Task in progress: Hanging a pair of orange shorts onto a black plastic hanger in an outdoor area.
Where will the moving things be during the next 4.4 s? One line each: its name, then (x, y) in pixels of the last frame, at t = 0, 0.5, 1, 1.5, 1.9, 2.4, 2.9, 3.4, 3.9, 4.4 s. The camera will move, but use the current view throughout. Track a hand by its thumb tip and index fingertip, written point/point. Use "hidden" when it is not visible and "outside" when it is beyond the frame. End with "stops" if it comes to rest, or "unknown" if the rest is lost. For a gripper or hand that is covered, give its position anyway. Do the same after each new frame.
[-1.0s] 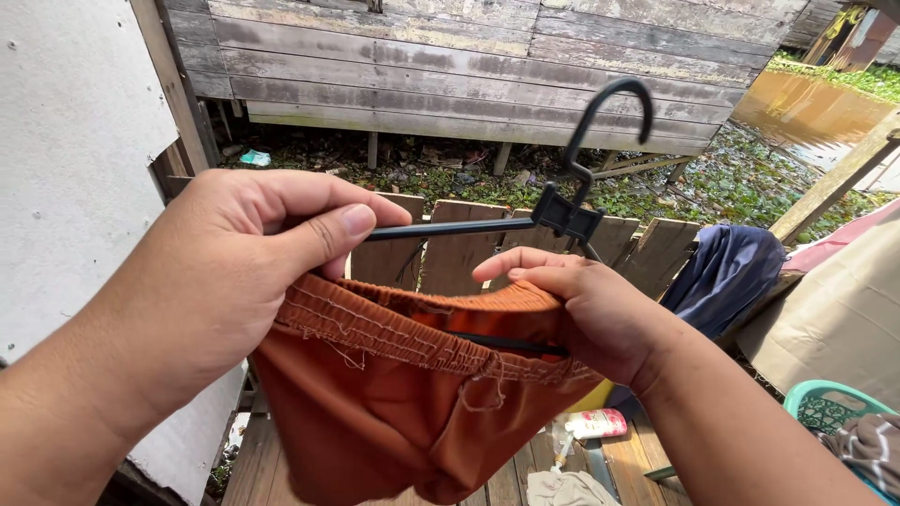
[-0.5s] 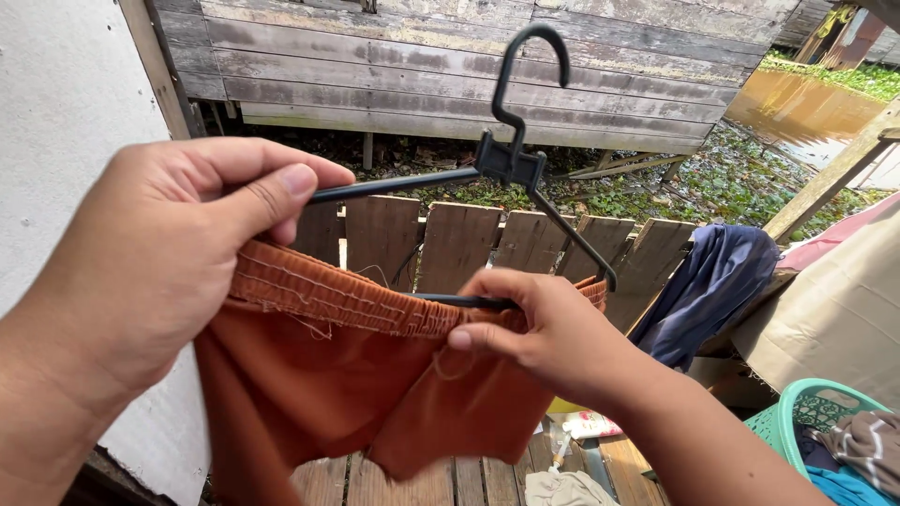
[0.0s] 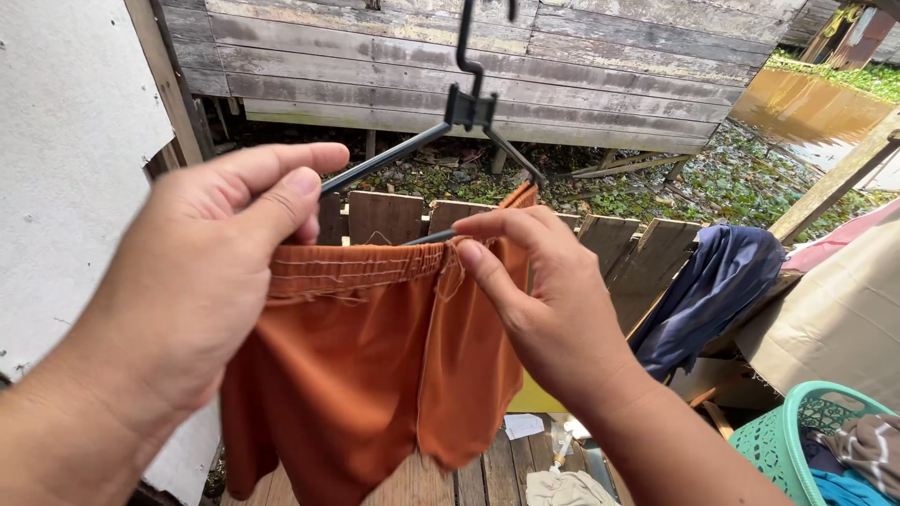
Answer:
orange shorts: (387, 351) (396, 411) (444, 354) (472, 375) (500, 299) (518, 268) (479, 249) (503, 205) (491, 213) (471, 253)
black plastic hanger: (457, 141) (444, 187) (419, 104) (465, 75) (551, 21) hidden outside outside outside outside
left hand: (313, 179)/(346, 161) (412, 214)/(426, 217) (482, 189)/(502, 168) (532, 208)/(501, 124) (508, 235)/(479, 162) (554, 177)/(519, 22) (545, 92)/outside (558, 58)/outside (530, 116)/(536, 20) (501, 119)/outside
right hand: (458, 262)/(463, 231) (403, 285)/(398, 237) (459, 188)/(443, 146) (516, 183)/(513, 133) (598, 129)/(594, 77) outside/(637, 0) outside outside outside outside

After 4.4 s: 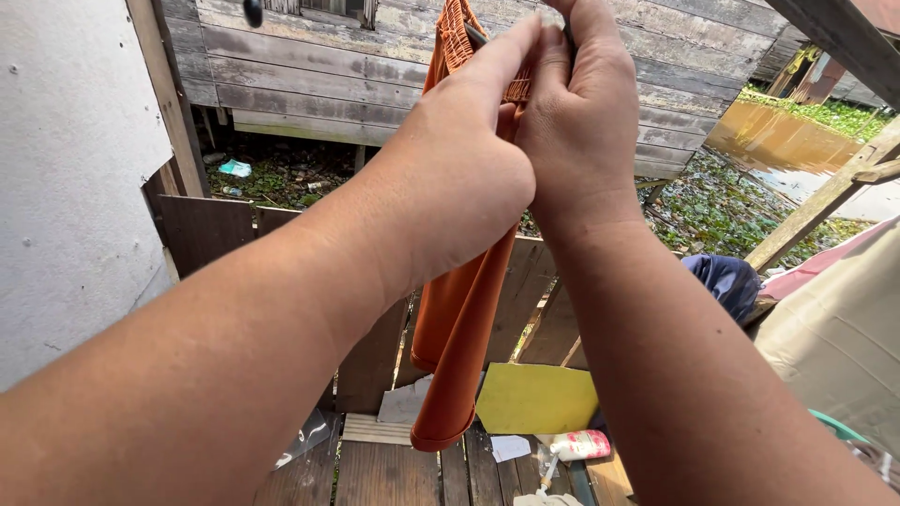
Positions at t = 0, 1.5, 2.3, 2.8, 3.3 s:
orange shorts: (464, 295) (630, 176) stops
black plastic hanger: (478, 35) (584, 5) stops
left hand: (496, 168)/(542, 12) (622, 223)/(687, 169) (189, 52)/(232, 30) (235, 7)/outside (263, 58)/(293, 53)
right hand: (558, 22)/outside (715, 158)/(710, 76) unknown

